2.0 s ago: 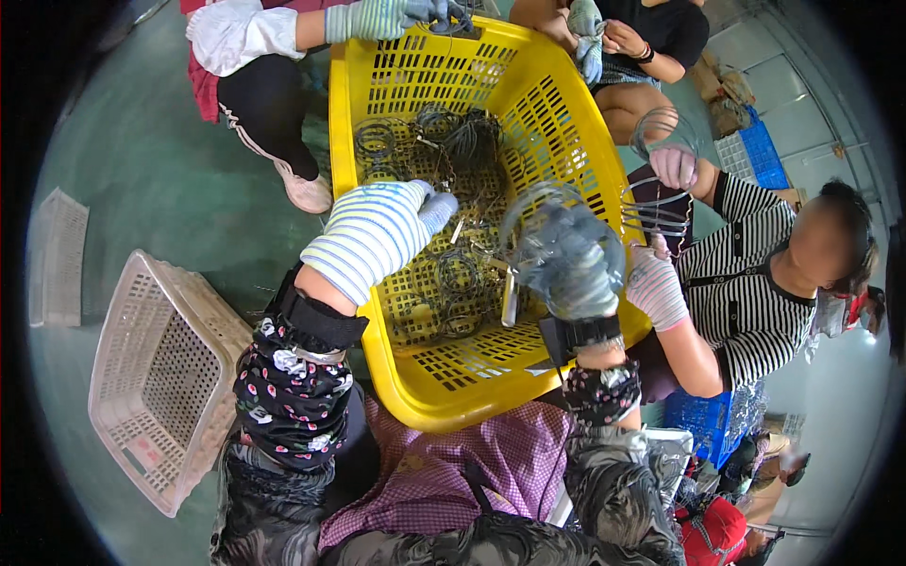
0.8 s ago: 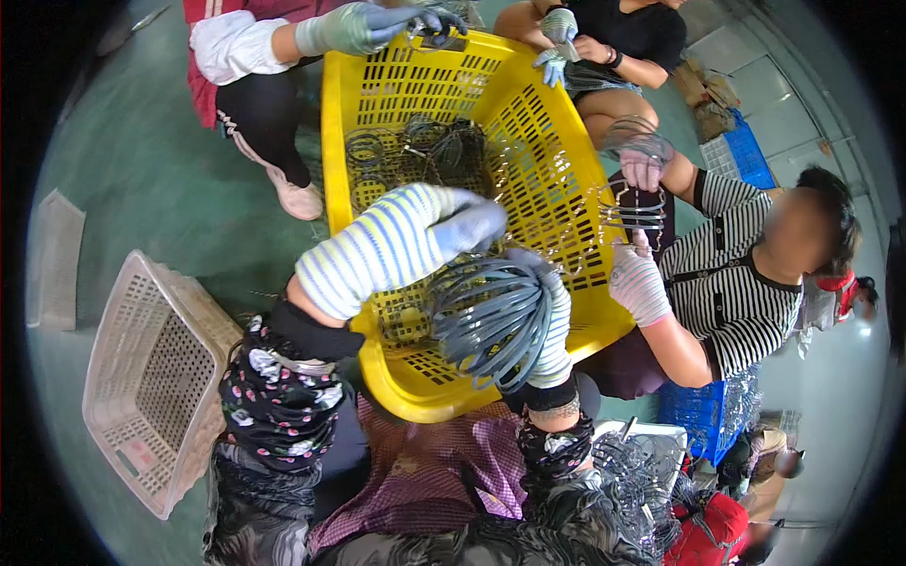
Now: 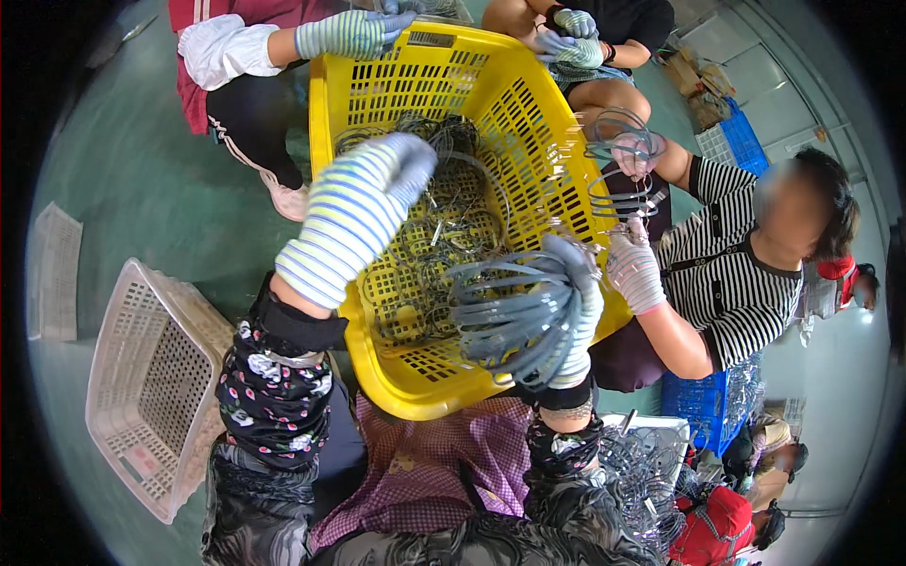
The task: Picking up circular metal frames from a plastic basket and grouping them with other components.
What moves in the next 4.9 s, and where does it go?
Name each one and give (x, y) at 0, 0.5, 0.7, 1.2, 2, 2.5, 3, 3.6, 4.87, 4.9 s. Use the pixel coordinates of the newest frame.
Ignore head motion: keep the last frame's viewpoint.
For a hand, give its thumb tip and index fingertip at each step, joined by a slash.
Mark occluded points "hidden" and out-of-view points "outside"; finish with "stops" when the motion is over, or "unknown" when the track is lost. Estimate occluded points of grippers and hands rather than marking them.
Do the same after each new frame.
bundle of grey metal rings: (514, 317) (456, 353) (442, 363) (462, 355) (490, 373) (472, 358) (482, 328) (491, 339) (454, 363) (455, 362)
three-pronged metal rack: (569, 212) (467, 277) (451, 292) (475, 291) (513, 310) (508, 258) (518, 241) (564, 235) (462, 290) (467, 290)
grey metal ring: (450, 209) (458, 221) (438, 232) (459, 270) (506, 282) (508, 244) (534, 216) (578, 236) (449, 286) (454, 284)
grey metal ring: hidden hidden hidden hidden hidden hidden hidden (472, 272) (432, 261) (433, 260)
left hand: (436, 164)/(431, 154) (444, 158)/(450, 152) (447, 164)/(449, 158) (439, 222)/(430, 211) (473, 249)/(461, 266) (450, 208)/(452, 224) (476, 279)/(473, 277) (466, 250)/(466, 254) (430, 195)/(425, 193) (432, 198)/(426, 196)
right hand: (578, 255)/(555, 251) (464, 318)/(452, 295) (452, 328)/(431, 313) (469, 324)/(456, 306) (486, 338)/(498, 310) (502, 298)/(486, 288) (524, 268)/(507, 256) (542, 267)/(543, 250) (460, 326)/(455, 300) (463, 324)/(458, 299)

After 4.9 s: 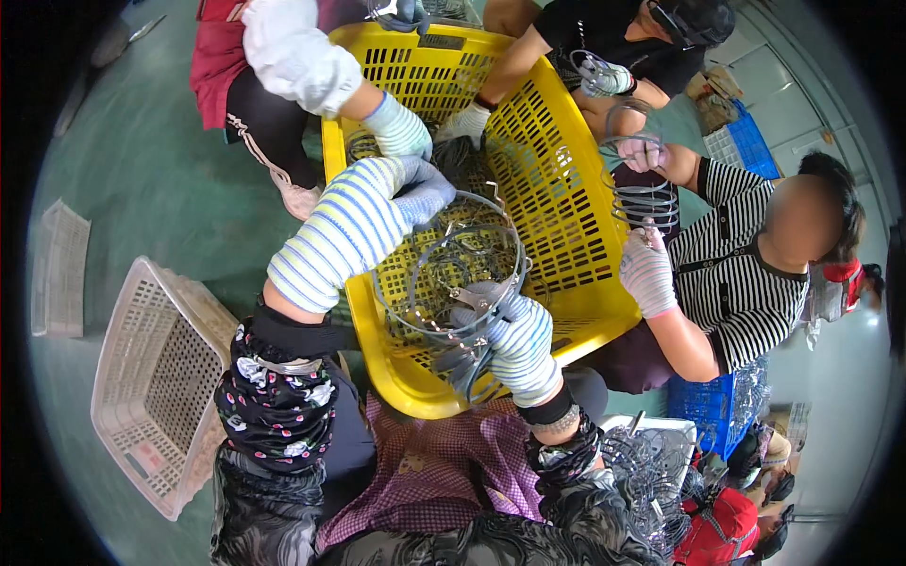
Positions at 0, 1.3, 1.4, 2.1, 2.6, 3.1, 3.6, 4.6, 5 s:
bundle of grey metal rings: (464, 361) (472, 357) (475, 355) (503, 328) (479, 347) (462, 362) (472, 353) (474, 344) (494, 321)
three-pronged metal rack: (477, 290) (513, 270) (516, 263) (587, 251) (509, 270) (467, 293) (484, 290) (511, 253) (555, 226)
grey metal ring: (464, 284) (513, 253) (519, 250) (599, 244) (503, 254) (459, 287) (480, 279) (510, 251) (555, 214)
grey metal ring: (444, 260) (514, 230) (519, 229) (614, 230) (501, 239) (458, 271) (481, 263) (510, 231) (561, 199)
grey metal ring: hidden hidden hidden hidden (455, 212) (443, 231) (465, 246) (508, 211) (565, 183)
left hand: (444, 200)/(438, 198) (458, 193)/(462, 203) (457, 190)/(461, 201) (475, 244)/(469, 248) (431, 140)/(440, 146) (441, 154)/(443, 162) (440, 201)/(430, 198) (435, 156)/(443, 174) (477, 268)/(473, 264)
right hand: (473, 323)/(468, 299) (497, 315)/(497, 291) (501, 310)/(502, 288) (564, 261)/(559, 251) (493, 305)/(481, 297) (471, 325)/(468, 299) (482, 323)/(480, 303) (501, 292)/(490, 278) (552, 261)/(527, 247)

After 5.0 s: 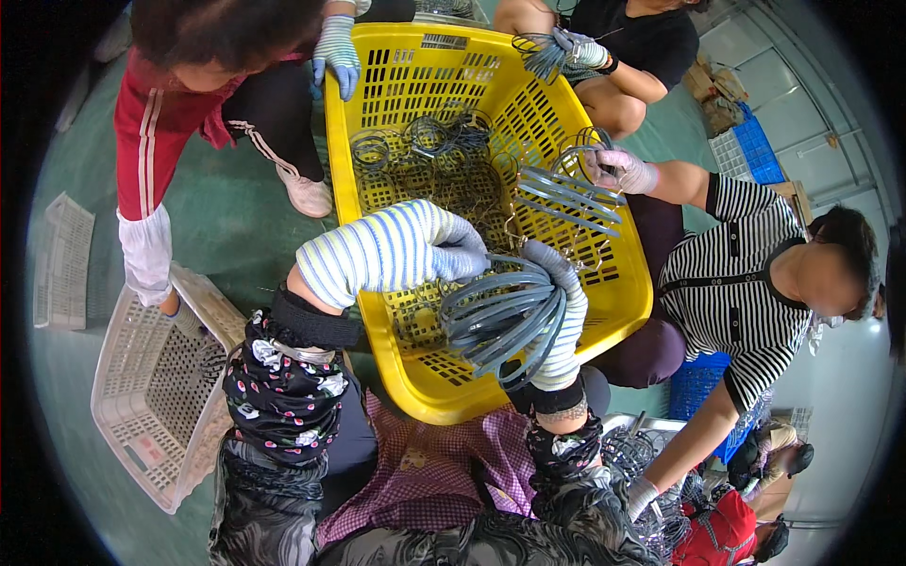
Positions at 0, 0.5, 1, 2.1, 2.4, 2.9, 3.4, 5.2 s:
bundle of grey metal rings: (503, 320) (500, 336) (477, 360) (495, 357) (474, 352) (464, 358) (472, 347) (687, 471)
three-pronged metal rack: (563, 226) (548, 240) (490, 276) (501, 286) (500, 274) (506, 254) (500, 248) (664, 402)
grey metal ring: (563, 215) (547, 246) (487, 276) (499, 288) (500, 276) (508, 263) (502, 265) hidden
grey metal ring: (569, 200) (546, 230) (486, 262) (496, 275) (500, 260) (509, 244) (502, 246) hidden
grey metal ring: (573, 184) (546, 213) (485, 247) (492, 261) (499, 244) (509, 227) (501, 229) hidden
grey metal ring: hidden (469, 212) (476, 216) (476, 245) (500, 223) (509, 207) (500, 213) hidden
left hand: (488, 268)/(482, 263) (436, 150)/(444, 154) (446, 157)/(450, 159) (458, 204)/(461, 207) (460, 181)/(471, 181) (443, 139)/(475, 149) (485, 186)/(497, 192) (358, 168)/(361, 169)
right hand: (560, 261)/(535, 247) (541, 283)/(526, 269) (487, 317)/(485, 295) (506, 308)/(507, 290) (500, 301)/(496, 281) (489, 314)/(480, 300) (487, 322)/(486, 287) (694, 491)/(694, 480)

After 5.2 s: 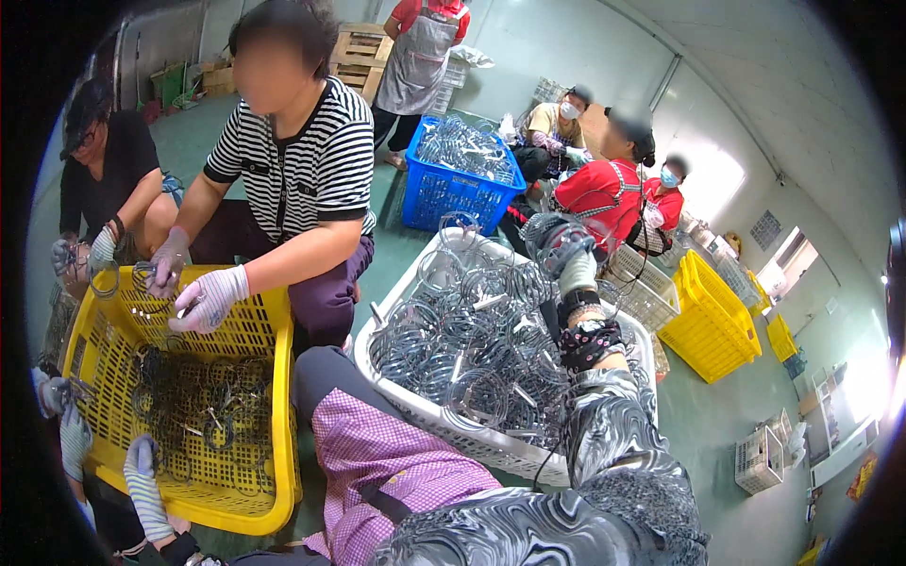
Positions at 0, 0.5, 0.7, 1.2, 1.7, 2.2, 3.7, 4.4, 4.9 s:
bundle of grey metal rings: (555, 241) (584, 254) (598, 247) (422, 234) (252, 369) (280, 376) (245, 407) (221, 404) (221, 409)
three-pronged metal rack: hidden hidden hidden hidden hidden hidden (169, 395) (197, 329) (208, 329)
left hand: (148, 443)/(154, 440) (168, 423)/(171, 419) (203, 398)/(201, 395) (204, 409)/(204, 407) (158, 420)/(157, 416) (167, 407)/(165, 404) (137, 401)/(150, 397) (176, 400)/(190, 392) (183, 407)/(196, 404)
right hand: (581, 238)/(570, 235) (510, 197)/(487, 198) (241, 228)/(235, 242) (275, 217)/(263, 236) (243, 347)/(227, 348) (279, 359)/(266, 360) (217, 371)/(203, 368) (219, 369)/(204, 360) (221, 366)/(203, 357)

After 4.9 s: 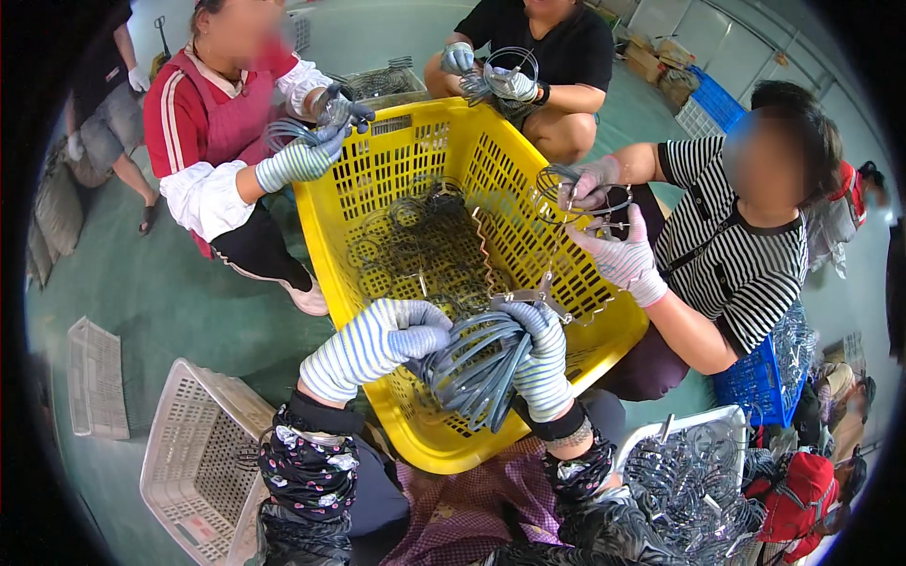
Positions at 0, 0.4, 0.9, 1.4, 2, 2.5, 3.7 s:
bundle of grey metal rings: (474, 365) (479, 368) (488, 372) (470, 455) (461, 470) (483, 448) (490, 449)
three-pronged metal rack: (529, 289) (545, 311) (527, 285) (456, 374) (443, 393) (463, 384) (483, 336)
grey metal ring: hidden hidden (409, 319) (402, 341) (410, 375) (431, 372) (478, 325)
left hand: (448, 335)/(453, 334) (451, 336)/(450, 335) (390, 266)/(398, 268) (399, 268)/(408, 264) (426, 293)/(428, 284) (414, 332)/(411, 319) (426, 295)/(439, 303)
right hand: (504, 325)/(501, 305) (508, 333)/(506, 312) (506, 336)/(510, 326) (475, 417)/(460, 416) (460, 434)/(441, 428) (492, 418)/(473, 412) (476, 403)/(474, 388)

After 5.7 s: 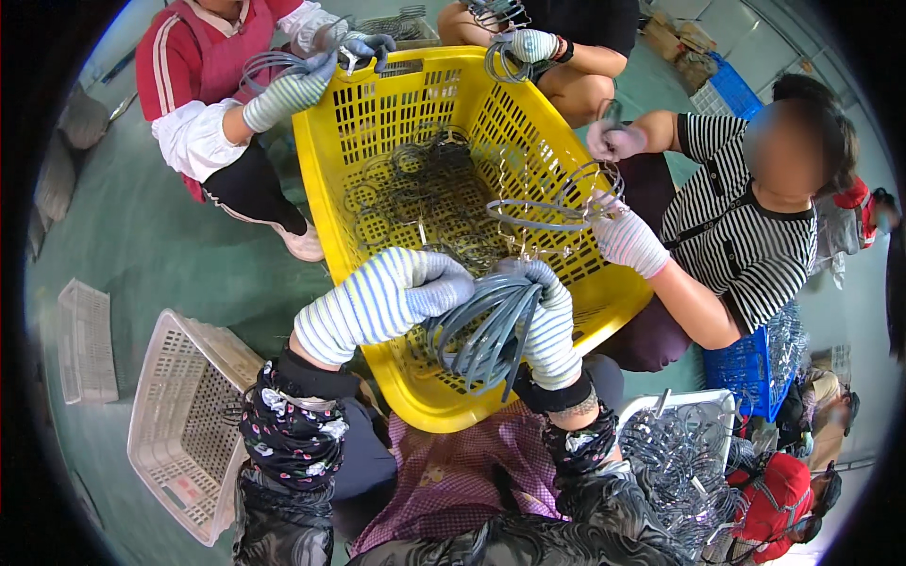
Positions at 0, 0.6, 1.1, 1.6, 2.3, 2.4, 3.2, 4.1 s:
bundle of grey metal rings: (481, 330) (496, 339) (503, 321) (476, 378) (467, 432) (467, 430) (503, 423) (479, 420)
three-pronged metal rack: (538, 233) (560, 249) (578, 239) (507, 287) (458, 348) (458, 345) (506, 352) (493, 323)
grey metal ring: (538, 215) (567, 237) (592, 225) (498, 276) (440, 333) (442, 332) (497, 348) (484, 311)
grey metal ring: hidden (479, 290) (398, 224) (427, 248) (420, 327) (417, 325) (465, 342) (488, 295)
left hand: (469, 287)/(473, 287) (473, 293)/(471, 298) (408, 214)/(403, 217) (372, 187)/(397, 206) (432, 249)/(426, 247) (429, 251)/(424, 248) (433, 299)/(437, 298) (412, 211)/(433, 233)
right hand: (513, 287)/(506, 275) (522, 288)/(527, 265) (537, 283)/(534, 272) (504, 343)/(491, 333) (477, 391)/(457, 386) (478, 389)/(458, 384) (521, 394)/(512, 389) (494, 379)/(486, 372)

